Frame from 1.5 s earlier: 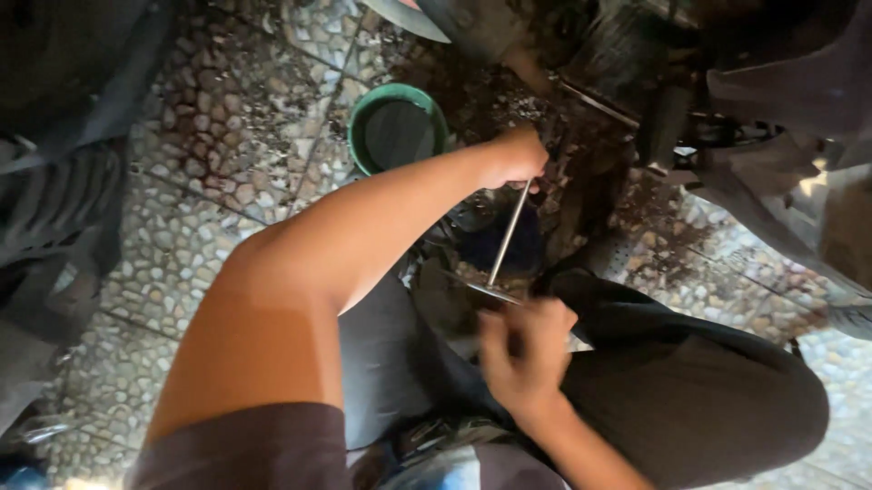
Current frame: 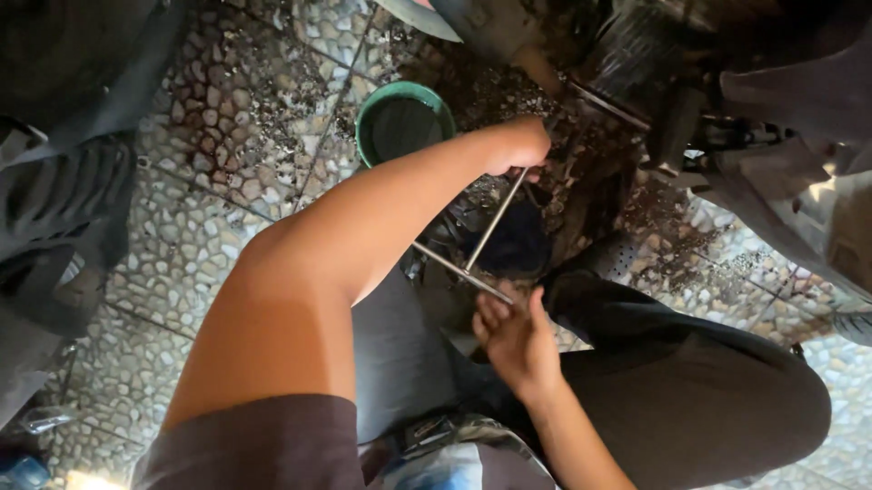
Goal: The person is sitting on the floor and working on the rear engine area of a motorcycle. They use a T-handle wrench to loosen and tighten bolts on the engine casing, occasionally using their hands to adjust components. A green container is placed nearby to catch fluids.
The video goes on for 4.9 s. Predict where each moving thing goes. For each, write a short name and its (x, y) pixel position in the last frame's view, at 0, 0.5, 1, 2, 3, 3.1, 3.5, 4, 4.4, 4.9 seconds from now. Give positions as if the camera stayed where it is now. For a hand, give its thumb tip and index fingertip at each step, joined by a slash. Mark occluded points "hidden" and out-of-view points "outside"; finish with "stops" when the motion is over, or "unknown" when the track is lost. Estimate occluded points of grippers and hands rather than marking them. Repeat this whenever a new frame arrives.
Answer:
metal T-handle wrench: (496, 220) (523, 227) (541, 231) (490, 222) (499, 222) (501, 226) (498, 234) (479, 232) (495, 236) (482, 212)
left hand: (542, 153)/(548, 158) (556, 192)/(512, 204) (496, 276)/(487, 273) (476, 263)/(468, 288) (505, 303)/(472, 276) (497, 277)/(474, 278) (497, 310)/(435, 290) (474, 267)/(485, 277) (540, 365)/(541, 335) (458, 315)/(466, 249)
right hand: (537, 297)/(499, 297) (553, 303)/(563, 294) (559, 298)/(583, 287) (557, 118)/(541, 127) (553, 112)/(542, 121) (555, 109)/(545, 114) (548, 122)/(541, 120) (554, 117)/(545, 109) (548, 120)/(542, 117) (545, 112)/(531, 111)

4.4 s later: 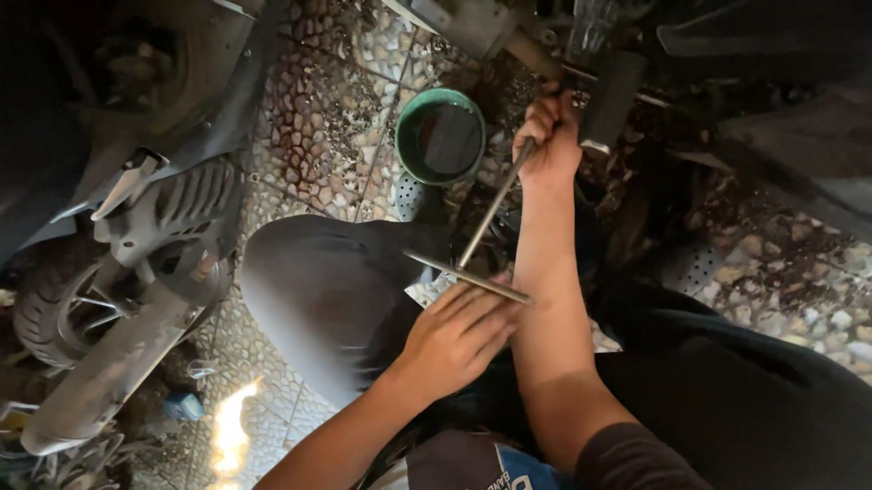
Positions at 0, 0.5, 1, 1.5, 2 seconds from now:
metal T-handle wrench: (490, 212) (479, 191) (478, 201) (460, 206) (485, 224)
left hand: (508, 334)/(510, 304) (439, 284)/(436, 221) (429, 277)/(460, 279) (439, 291)/(450, 263) (468, 313)/(418, 289)
right hand: (571, 93)/(557, 91) (564, 85)/(548, 87) (550, 87)/(534, 82) (527, 91)/(515, 96) (546, 96)/(527, 93)

